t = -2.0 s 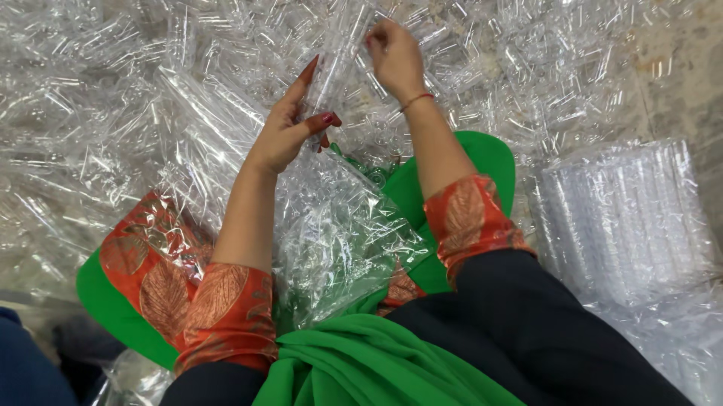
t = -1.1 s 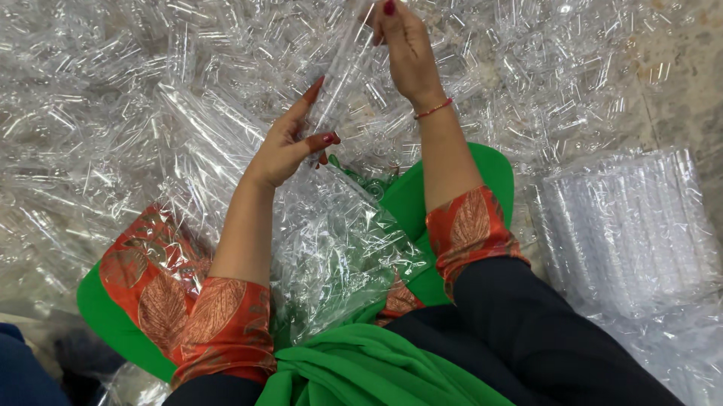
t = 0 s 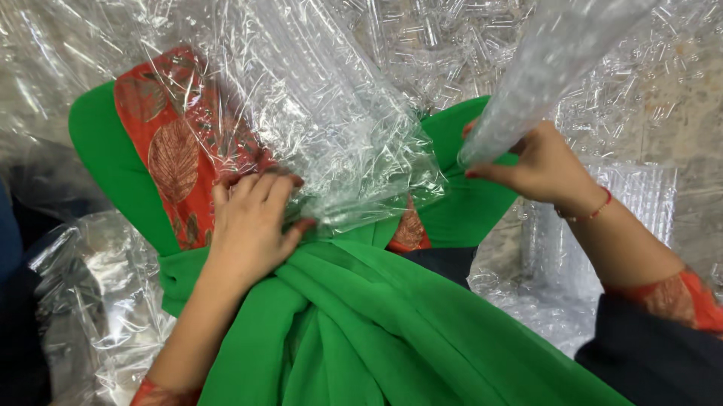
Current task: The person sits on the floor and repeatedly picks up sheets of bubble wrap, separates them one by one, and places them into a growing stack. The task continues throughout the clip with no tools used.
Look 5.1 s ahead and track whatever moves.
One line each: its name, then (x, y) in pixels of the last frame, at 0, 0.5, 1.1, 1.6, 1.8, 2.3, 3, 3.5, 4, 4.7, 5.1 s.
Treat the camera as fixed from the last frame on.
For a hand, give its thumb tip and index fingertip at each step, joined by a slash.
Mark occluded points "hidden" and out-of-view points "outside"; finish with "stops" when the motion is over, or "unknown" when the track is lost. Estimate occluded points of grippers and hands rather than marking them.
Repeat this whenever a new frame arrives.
clear plastic packing bag: (322, 118) (306, 122) (314, 109) (316, 107) (308, 102) (302, 91) (298, 93) (299, 99) (301, 114) stops
stack of clear plastic cups: (542, 73) (419, 231) (427, 183) (393, 193) (362, 162) (289, 88) hidden hidden hidden hidden hidden
left hand: (311, 221)/(297, 183) (322, 213)/(322, 200) (330, 188)/(318, 149) (287, 192)/(306, 131) (310, 214)/(334, 165) (331, 236)/(354, 186) (272, 233)/(285, 212) (318, 226)/(329, 195) (354, 88)/(350, 49) (352, 91)/(351, 56) (368, 46)/(367, 16)
right hand: (471, 173)/(469, 133) (383, 238)/(360, 213) (458, 223)/(446, 186) (473, 251)/(457, 209) (432, 257)/(413, 217) (336, 190)/(334, 147) (312, 193)/(302, 136) (335, 215)/(317, 180) (509, 10)/(519, 8) (419, 4)/outside (424, 83)/(440, 63)

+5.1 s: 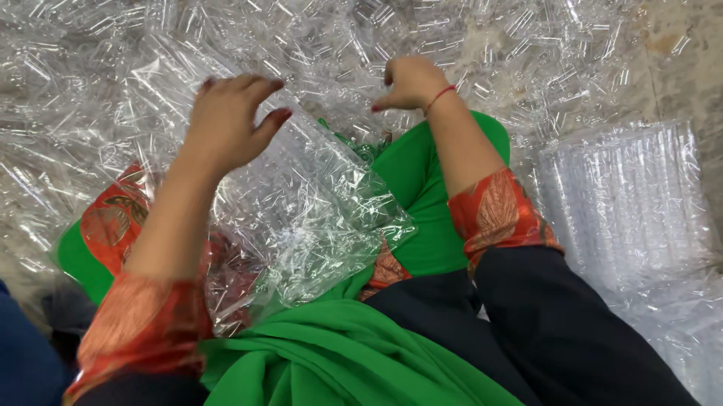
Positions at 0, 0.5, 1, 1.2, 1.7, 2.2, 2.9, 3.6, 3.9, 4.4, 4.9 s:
stack of clear plastic cups: hidden (328, 61) (296, 67) (281, 62) (286, 76) (298, 64) (294, 51) (273, 30) (286, 32) (275, 27) (295, 21)
left hand: (286, 115)/(279, 85) (324, 88)/(310, 47) (304, 73)/(297, 19) (273, 38)/(281, 18) (283, 50)/(303, 27) (290, 60)/(301, 13) (292, 64)/(295, 9) (293, 64)/(265, 5) (285, 64)/(272, 10) (274, 57)/(256, 14) (283, 67)/(268, 22)
right hand: (376, 112)/(389, 84) (347, 73)/(334, 37) (349, 24)/(344, 14) (327, 96)/(317, 61) outside/(367, 4) (331, 16)/(314, 36) (351, 5)/(320, 26) (346, 9)/outside (337, 22)/(317, 2) (303, 63)/(300, 19) outside

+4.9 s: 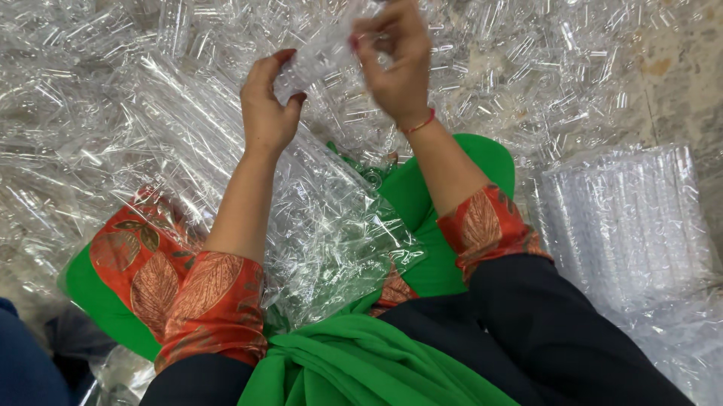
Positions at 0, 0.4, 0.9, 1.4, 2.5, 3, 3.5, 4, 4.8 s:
clear plastic packing bag: (269, 194) (269, 194) (269, 194) (269, 194) (269, 194) (269, 194) (269, 194) (269, 194) (271, 228)
stack of clear plastic cups: (319, 56) (317, 53) (330, 50) (318, 43) (332, 36) (353, 42) (334, 38) (429, 134) (432, 229)
left hand: (302, 96)/(290, 55) (302, 93)/(289, 53) (303, 95)/(293, 53) (300, 88)/(285, 46) (288, 89)/(279, 46) (294, 94)/(288, 53) (301, 84)/(281, 39) (298, 281)/(231, 215) (268, 333)/(263, 315)
right hand: (361, 29)/(376, 20) (342, 59)/(348, 21) (386, 10)/outside unknown

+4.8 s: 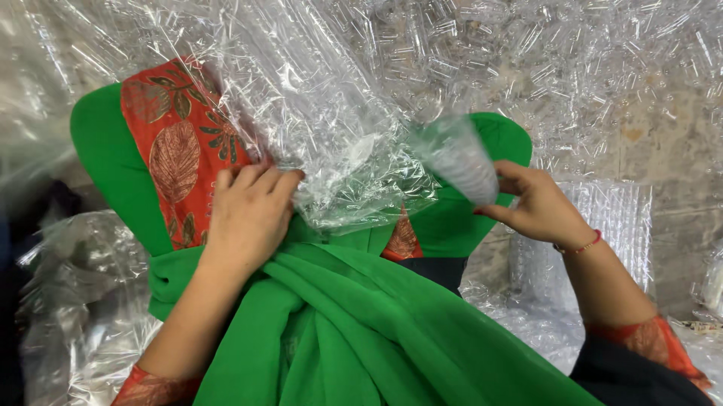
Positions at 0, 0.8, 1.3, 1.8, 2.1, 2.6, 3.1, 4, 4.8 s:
clear plastic packing bag: (314, 118) (306, 99) (301, 96) (294, 91) (291, 83) (280, 71) (293, 75) (326, 67) (302, 87)
stack of clear plastic cups: (458, 160) (395, 157) (385, 131) (331, 108) (303, 69) hidden hidden hidden hidden
left hand: (293, 200)/(300, 175) (293, 159)/(299, 146) (271, 148)/(279, 98) (326, 181)/(347, 149) (330, 191)/(351, 161) (323, 190)/(351, 166) (299, 201)/(310, 187) (305, 149)/(317, 107) (391, 131)/(405, 105)
right hand: (478, 211)/(475, 174) (464, 200)/(469, 163) (450, 196)/(459, 156) (396, 204)/(398, 160) (341, 152)/(338, 114) (292, 101)/(296, 68) (343, 225)/(333, 182) (505, 1)/(499, 3) (400, 58)/(412, 18)

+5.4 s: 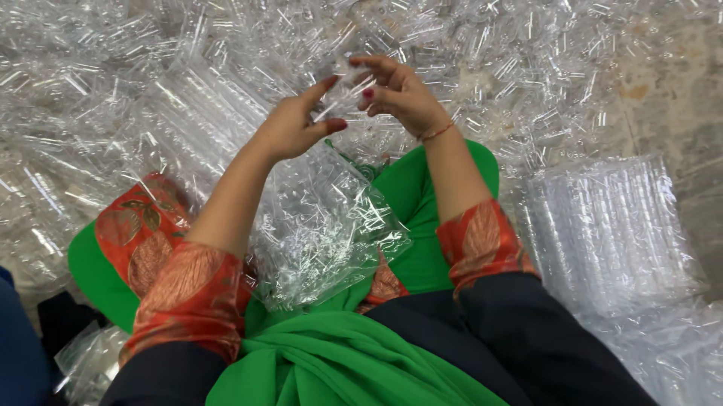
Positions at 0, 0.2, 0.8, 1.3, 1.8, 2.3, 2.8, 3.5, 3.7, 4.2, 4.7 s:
stack of clear plastic cups: (342, 96) (326, 111) (321, 96) (299, 86) (309, 98) (326, 108) (278, 100) (285, 103) (294, 104) (330, 98) (329, 94)
left hand: (342, 121)/(332, 73) (321, 89)/(341, 83) (311, 81)/(332, 67) (293, 70)/(302, 50) (285, 73)/(311, 55) (327, 106)/(325, 69) (258, 78)/(265, 54) (278, 76)/(287, 56) (292, 83)/(297, 58) (329, 111)/(325, 63) (327, 117)/(323, 63)
right hand: (369, 96)/(355, 64) (387, 48)/(372, 31) (358, 60)/(348, 81) (344, 84)/(349, 77) (398, 38)/(387, 51) (334, 72)/(316, 72) (329, 103)/(329, 80) (316, 57)/(323, 14) (362, 60)/(373, 34) (368, 44)/(361, 47) (379, 35)/(360, 38)

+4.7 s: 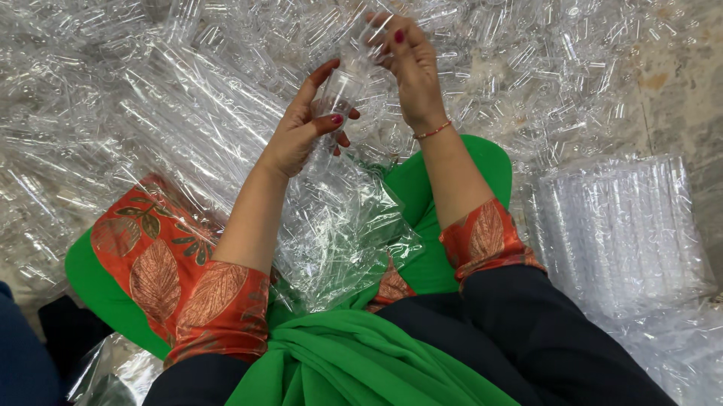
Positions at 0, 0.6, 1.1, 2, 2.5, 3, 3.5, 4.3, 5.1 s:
stack of clear plastic cups: (341, 96) (292, 90) (330, 84) (302, 62) (337, 65) (343, 71) (330, 78) (315, 61) (351, 68)
left hand: (339, 121)/(334, 61) (305, 112)/(280, 50) (343, 124)/(325, 60) (319, 105)/(284, 51) (342, 125)/(324, 63) (345, 130)/(326, 65) (341, 129)/(320, 66) (328, 118)/(300, 60) (344, 137)/(329, 72)
right hand: (397, 33)/(376, 35) (335, 95)/(336, 48) (359, 36)/(347, 36) (325, 71)/(313, 45) outside (363, 10)/outside (350, 34)/(330, 6) (319, 20)/outside outside

